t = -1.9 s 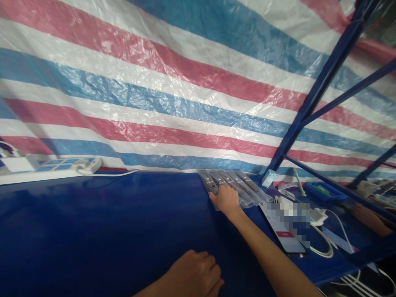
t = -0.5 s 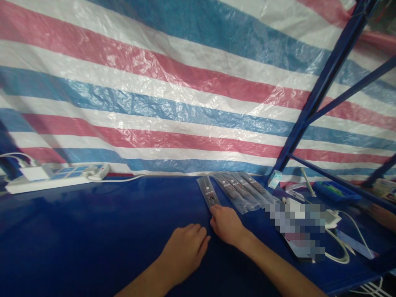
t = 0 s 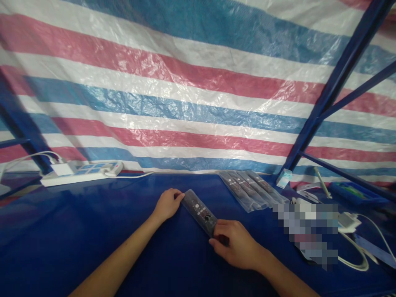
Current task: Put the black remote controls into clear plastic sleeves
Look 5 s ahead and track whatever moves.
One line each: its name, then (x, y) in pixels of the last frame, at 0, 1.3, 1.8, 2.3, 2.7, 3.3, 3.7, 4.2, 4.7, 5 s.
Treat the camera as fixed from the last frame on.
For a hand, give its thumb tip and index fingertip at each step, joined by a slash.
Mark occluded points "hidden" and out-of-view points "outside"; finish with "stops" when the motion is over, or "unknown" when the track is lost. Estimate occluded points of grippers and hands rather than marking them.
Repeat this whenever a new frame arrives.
black remote control: (200, 212) (214, 209) (221, 221) (222, 216) (219, 215) (191, 211) (197, 215) stops
black remote control: (238, 190) (238, 190) (238, 190) (238, 190) (238, 190) (238, 190) (235, 186) (217, 206) (219, 208) (219, 205)
clear plastic sleeve: (200, 212) (212, 208) (204, 183) (191, 211) (184, 226) (174, 224) stops
clear plastic sleeve: (238, 191) (238, 191) (238, 191) (238, 191) (238, 191) (238, 191) (235, 186) (217, 206) (219, 208) (219, 205)
left hand: (183, 193)/(183, 197) (199, 166)/(198, 170) (197, 135)/(190, 144) unknown
right hand: (213, 240)/(220, 248) (233, 215)/(242, 231) (223, 232)/(231, 229) (226, 229)/(234, 228) (225, 229)/(231, 226) (205, 211)/(216, 208) (241, 205)/(238, 205) (232, 233)/(236, 240) (234, 221)/(238, 232) (238, 217)/(243, 231)

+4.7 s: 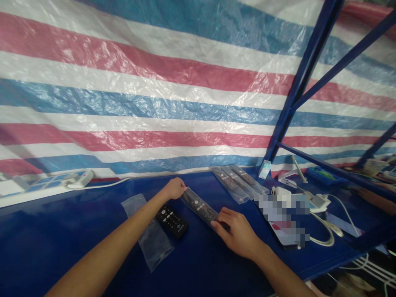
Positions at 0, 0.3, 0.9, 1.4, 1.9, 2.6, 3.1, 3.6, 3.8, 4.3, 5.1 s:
black remote control: (201, 208) (200, 205) (201, 204) (197, 194) (188, 194) (199, 194) (195, 195) (197, 197) (198, 202) (182, 204) (184, 205)
clear plastic sleeve: (201, 208) (200, 205) (202, 205) (198, 195) (190, 195) (200, 190) (193, 174) (149, 137) (161, 195) (165, 212) (169, 217)
clear plastic sleeve: (231, 185) (231, 185) (231, 185) (231, 185) (231, 185) (231, 185) (231, 185) (231, 185) (231, 185) (231, 185) (222, 183)
left hand: (185, 187)/(184, 191) (182, 182)/(184, 182) (178, 172)/(188, 169) (186, 167)/(195, 165) (170, 166)/(172, 169) (187, 158)/(197, 156) (180, 134)/(187, 136) (101, 99)/(108, 108) (140, 160)/(139, 167) (145, 183)/(143, 190) (154, 186)/(157, 185)
right hand: (214, 220)/(219, 231) (217, 215)/(223, 229) (222, 210)/(229, 225) (221, 210)/(228, 224) (220, 212)/(227, 226) (218, 215)/(224, 227) (198, 219)/(204, 207) (204, 211)/(211, 210) (200, 213)/(208, 210) (196, 205)/(202, 207) (224, 200)/(222, 201)

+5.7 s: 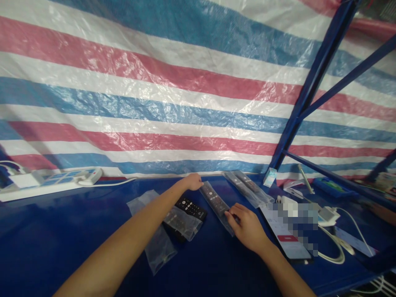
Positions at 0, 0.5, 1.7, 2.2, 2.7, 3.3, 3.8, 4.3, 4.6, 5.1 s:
black remote control: (217, 204) (218, 204) (223, 193) (224, 204) (218, 205) (205, 205) stops
black remote control: (243, 188) (243, 188) (243, 188) (243, 188) (243, 188) (238, 183) (234, 188) (227, 202) stops
clear plastic sleeve: (217, 205) (218, 205) (221, 183) (217, 170) (197, 186) (180, 200) (184, 201) stops
clear plastic sleeve: (243, 189) (243, 189) (243, 189) (243, 189) (243, 189) (238, 183) (234, 187) (228, 202) stops
left hand: (205, 184)/(202, 183) (205, 186)/(203, 182) (216, 151)/(216, 156) (208, 125)/(207, 131) unknown
right hand: (226, 211)/(231, 223) (229, 209)/(233, 221) (225, 215)/(232, 214) (222, 223)/(231, 219) (219, 212)/(226, 209) (234, 199)/(238, 193) (237, 208)/(232, 208) (237, 221)/(239, 227) (236, 216)/(240, 222) (237, 216)/(239, 224)

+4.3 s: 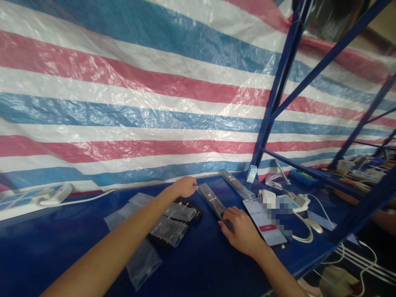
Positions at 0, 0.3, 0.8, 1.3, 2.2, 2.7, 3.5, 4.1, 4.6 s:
black remote control: (213, 202) (214, 201) (213, 200) (215, 200) (222, 206) (220, 200) (200, 198) stops
black remote control: (236, 186) (236, 186) (236, 186) (236, 186) (236, 186) (236, 186) (232, 181) (227, 193) (227, 207)
clear plastic sleeve: (213, 202) (214, 201) (213, 200) (216, 200) (223, 181) (182, 143) (174, 197) (180, 197) (180, 197)
clear plastic sleeve: (237, 186) (237, 186) (237, 186) (237, 186) (237, 186) (237, 186) (232, 181) (226, 192) (227, 209)
left hand: (197, 187)/(196, 188) (205, 186)/(203, 183) (200, 186)/(198, 182) (196, 179)/(201, 179) (205, 142)/(204, 147) (141, 115)/(142, 121) (150, 186)/(152, 190) (182, 179)/(181, 182) (216, 184)/(214, 181)
right hand: (222, 219)/(224, 225) (221, 215)/(225, 220) (222, 215)/(224, 223) (226, 212)/(227, 220) (223, 221)/(225, 213) (224, 219)/(230, 221) (231, 193)/(235, 189) (226, 213)/(224, 215) (242, 230)/(240, 233)

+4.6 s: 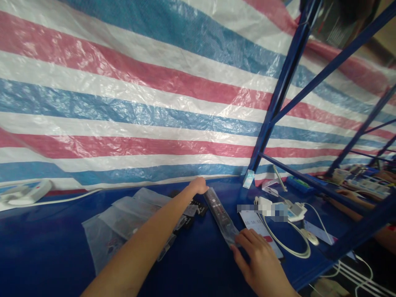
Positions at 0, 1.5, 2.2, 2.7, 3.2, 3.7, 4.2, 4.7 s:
black remote control: (220, 214) (222, 209) (212, 198) (218, 206) (253, 233) (255, 280) (250, 277) (240, 258)
clear plastic sleeve: (221, 216) (211, 163) (183, 195) (178, 193) (217, 207) (216, 204) (215, 205) (219, 211)
left hand: (211, 188)/(208, 185) (204, 123)/(203, 128) (165, 178)/(166, 179) (206, 200)/(209, 202) (219, 228)/(221, 229) (219, 227)/(221, 232) (217, 234)/(223, 235) (228, 250)/(236, 251)
right hand: (235, 242)/(233, 246) (226, 225)/(228, 223) (217, 209)/(223, 208) (223, 215)/(228, 215) (263, 256)/(270, 258) outside outside (248, 284)/(253, 281)

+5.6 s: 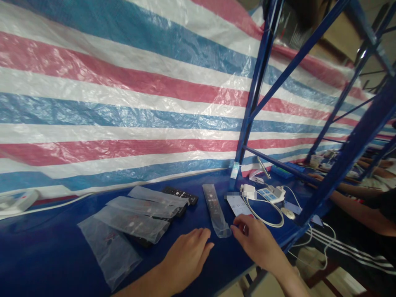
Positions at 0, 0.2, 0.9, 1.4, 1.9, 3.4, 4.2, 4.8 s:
black remote control: (181, 196) (181, 196) (181, 196) (180, 194) (201, 197) (213, 235) (198, 208) (200, 185)
black remote control: (215, 208) (213, 207) (216, 176) (220, 181) stops
clear plastic sleeve: (158, 196) (158, 196) (158, 196) (158, 196) (183, 191) (192, 200) (199, 210) (200, 184)
clear plastic sleeve: (215, 210) (213, 208) (215, 175) (221, 181) stops
left hand: (210, 243)/(210, 244) (202, 250)/(204, 254) (198, 250)/(203, 254) (187, 203)/(186, 205) (195, 208)/(198, 211) (200, 227)/(207, 228) (196, 254)/(197, 258) (193, 256)/(196, 258)
right hand: (231, 223)/(231, 225) (216, 210)/(224, 212) (218, 181)/(222, 180) (192, 205)/(197, 196) (208, 208)/(214, 207) (220, 256)/(222, 242) (214, 218)/(216, 217) (204, 191)/(211, 188)

